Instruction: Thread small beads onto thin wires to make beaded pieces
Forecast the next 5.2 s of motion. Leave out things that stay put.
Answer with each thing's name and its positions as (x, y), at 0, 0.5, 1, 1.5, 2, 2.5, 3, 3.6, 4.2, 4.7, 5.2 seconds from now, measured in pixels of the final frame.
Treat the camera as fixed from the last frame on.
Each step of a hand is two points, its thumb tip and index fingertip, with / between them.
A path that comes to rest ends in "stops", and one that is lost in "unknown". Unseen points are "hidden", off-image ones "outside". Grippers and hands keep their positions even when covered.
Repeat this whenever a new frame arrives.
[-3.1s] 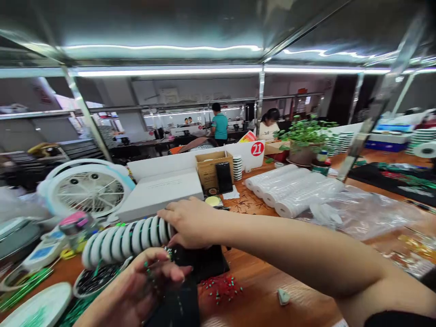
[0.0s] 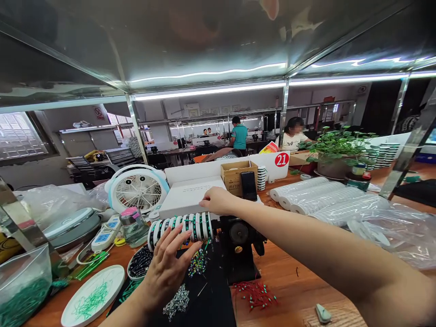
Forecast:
left hand: (186, 251)/(202, 243) (190, 251)/(198, 249) (181, 219)/(190, 219) (184, 264)/(202, 260) (185, 265)/(200, 259) (184, 265)/(199, 259) (185, 264)/(200, 258) (187, 264)/(200, 257) (187, 264)/(200, 257) (187, 263)/(200, 257) (188, 266)/(200, 261)
right hand: (201, 205)/(204, 207) (201, 209)/(207, 219) (202, 208)/(207, 219) (202, 209)/(202, 216) (191, 224)/(191, 223) (189, 223)/(188, 226) (198, 220)/(195, 225) (195, 213)/(193, 216) (205, 220)/(204, 223) (203, 217)/(203, 219) (213, 300)/(208, 296)

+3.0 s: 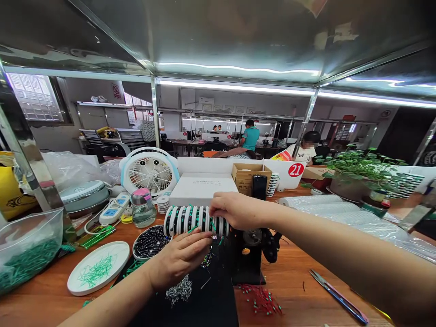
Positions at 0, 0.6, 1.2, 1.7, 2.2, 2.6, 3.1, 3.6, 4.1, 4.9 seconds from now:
row of white line spools on a spindle: (196, 221) (196, 220) (196, 221) (197, 220) (197, 221) (198, 220) (197, 221) (198, 221) (204, 227) (199, 233)
left hand: (197, 254)/(213, 251) (198, 254)/(213, 250) (199, 254)/(213, 250) (200, 254)/(214, 251) (201, 257)/(213, 255) (201, 256)/(214, 254) (202, 256)/(215, 255) (205, 238)/(218, 238) (212, 224)/(218, 226) (213, 224)/(212, 223)
right hand: (218, 213)/(214, 218) (217, 206)/(215, 209) (225, 215)/(222, 218) (224, 211)/(222, 213) (219, 296)/(213, 290) (219, 296)/(212, 294) (221, 217)/(216, 209) (219, 205)/(222, 214) (207, 270)/(205, 274) (186, 255)/(184, 255)

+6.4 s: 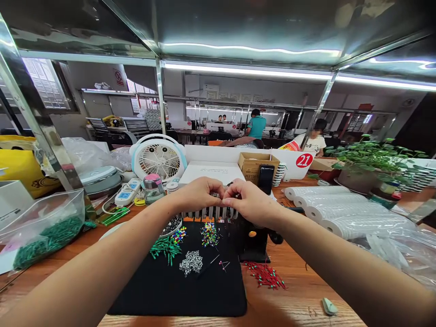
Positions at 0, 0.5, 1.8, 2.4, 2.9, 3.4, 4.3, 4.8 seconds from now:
row of white line spools on a spindle: (206, 212) (204, 208) (206, 206) (213, 205) (217, 202) (210, 203) (212, 206) (211, 211)
left hand: (226, 204)/(223, 202) (222, 190)/(228, 190) (225, 187)/(230, 189) (234, 213)/(244, 195) (239, 182)/(240, 182) (233, 225)/(248, 228) (238, 204)/(242, 203) (238, 206)/(240, 207)
right hand: (226, 201)/(226, 204) (224, 199)/(222, 203) (222, 204)/(222, 204) (247, 207)/(232, 195) (235, 208)/(237, 182) (240, 206)/(236, 189) (230, 262)/(227, 267) (189, 235)/(186, 231)

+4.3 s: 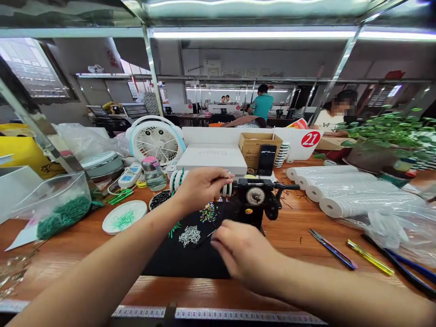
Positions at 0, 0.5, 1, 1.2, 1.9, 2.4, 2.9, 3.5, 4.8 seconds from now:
left hand: (229, 182)/(233, 181) (229, 184)/(231, 185) (229, 179)/(232, 178) (229, 176)/(232, 176) (234, 178)/(237, 179) (225, 170)/(227, 163) (224, 160)/(228, 163) (224, 159)/(228, 163) (217, 147)/(219, 147)
right hand: (219, 235)/(217, 239) (186, 213)/(184, 210) unknown

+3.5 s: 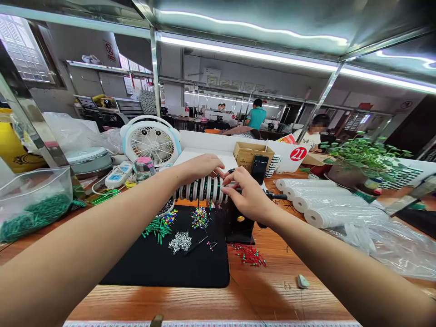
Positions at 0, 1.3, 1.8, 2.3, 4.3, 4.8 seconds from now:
left hand: (224, 166)/(227, 170) (220, 154)/(221, 153) (228, 142)/(223, 147) (208, 211)/(231, 209) unknown
right hand: (226, 187)/(225, 188) (222, 200)/(223, 179) (222, 198)/(225, 179) (221, 190)/(223, 183) unknown

